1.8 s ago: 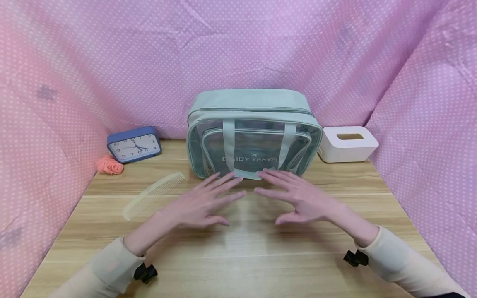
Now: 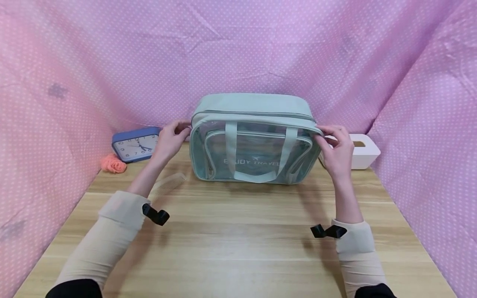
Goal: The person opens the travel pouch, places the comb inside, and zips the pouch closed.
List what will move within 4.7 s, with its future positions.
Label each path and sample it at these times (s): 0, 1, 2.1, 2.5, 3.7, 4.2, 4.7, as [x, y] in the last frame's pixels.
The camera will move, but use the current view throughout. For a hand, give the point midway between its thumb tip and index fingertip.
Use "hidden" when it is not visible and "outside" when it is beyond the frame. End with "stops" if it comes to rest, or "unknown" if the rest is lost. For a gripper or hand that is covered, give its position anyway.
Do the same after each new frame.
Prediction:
left hand: [187, 125] [190, 140] [186, 140] [182, 137] [181, 114] [190, 106] [204, 100]

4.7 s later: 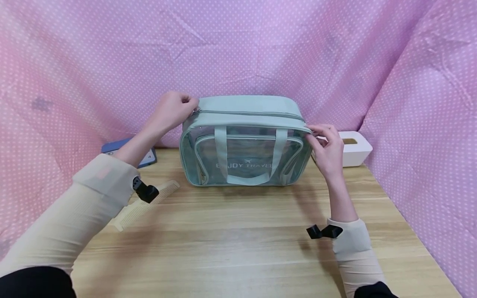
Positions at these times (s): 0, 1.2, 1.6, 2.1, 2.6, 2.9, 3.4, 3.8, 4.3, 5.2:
left hand: [191, 106] [224, 96] [238, 97] [255, 97] [276, 100] [288, 102] [301, 105] [307, 108] [301, 104] [185, 106]

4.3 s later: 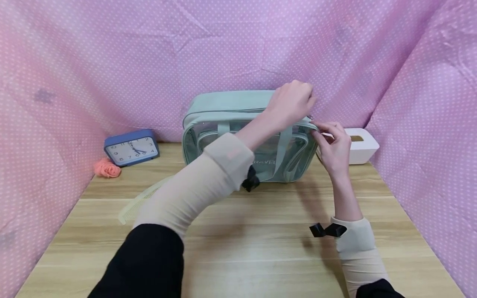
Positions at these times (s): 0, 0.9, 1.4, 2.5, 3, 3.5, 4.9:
cream plastic comb: [145, 196] [145, 196] [145, 196] [145, 196] [144, 190] [138, 190] [118, 180]
left hand: [308, 99] [188, 100] [157, 130] [150, 192] [147, 196] [145, 197] [136, 182]
right hand: [313, 125] [313, 125] [312, 126] [312, 127] [312, 126] [317, 120] [282, 103]

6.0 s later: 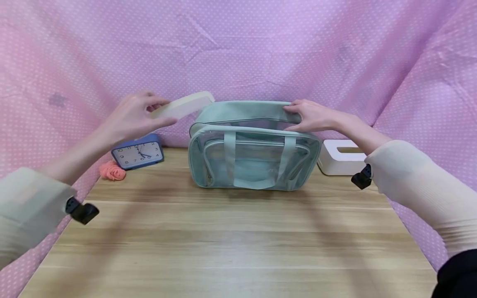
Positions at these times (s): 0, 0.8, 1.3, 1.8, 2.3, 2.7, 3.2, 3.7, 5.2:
cream plastic comb: [177, 108] [229, 101] [246, 110] [253, 118] hidden hidden hidden hidden hidden
left hand: [170, 110] [226, 100] [243, 110] [252, 118] [252, 114] [252, 111] [255, 109] [268, 106] [313, 129]
right hand: [284, 118] [284, 117] [284, 118] [284, 118] [285, 118] [285, 119] [285, 113] [310, 113] [315, 140]

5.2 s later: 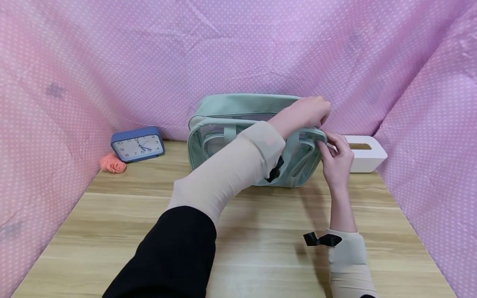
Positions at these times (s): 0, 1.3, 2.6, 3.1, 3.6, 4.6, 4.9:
left hand: [318, 124] [317, 111] [278, 100] [263, 98] [242, 97] [212, 100] [202, 102]

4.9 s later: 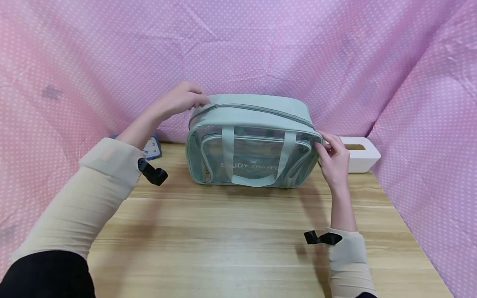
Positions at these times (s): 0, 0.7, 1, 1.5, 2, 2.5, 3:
left hand: [200, 103] [182, 110] [179, 113] [170, 119] [171, 127] [176, 137] [180, 145]

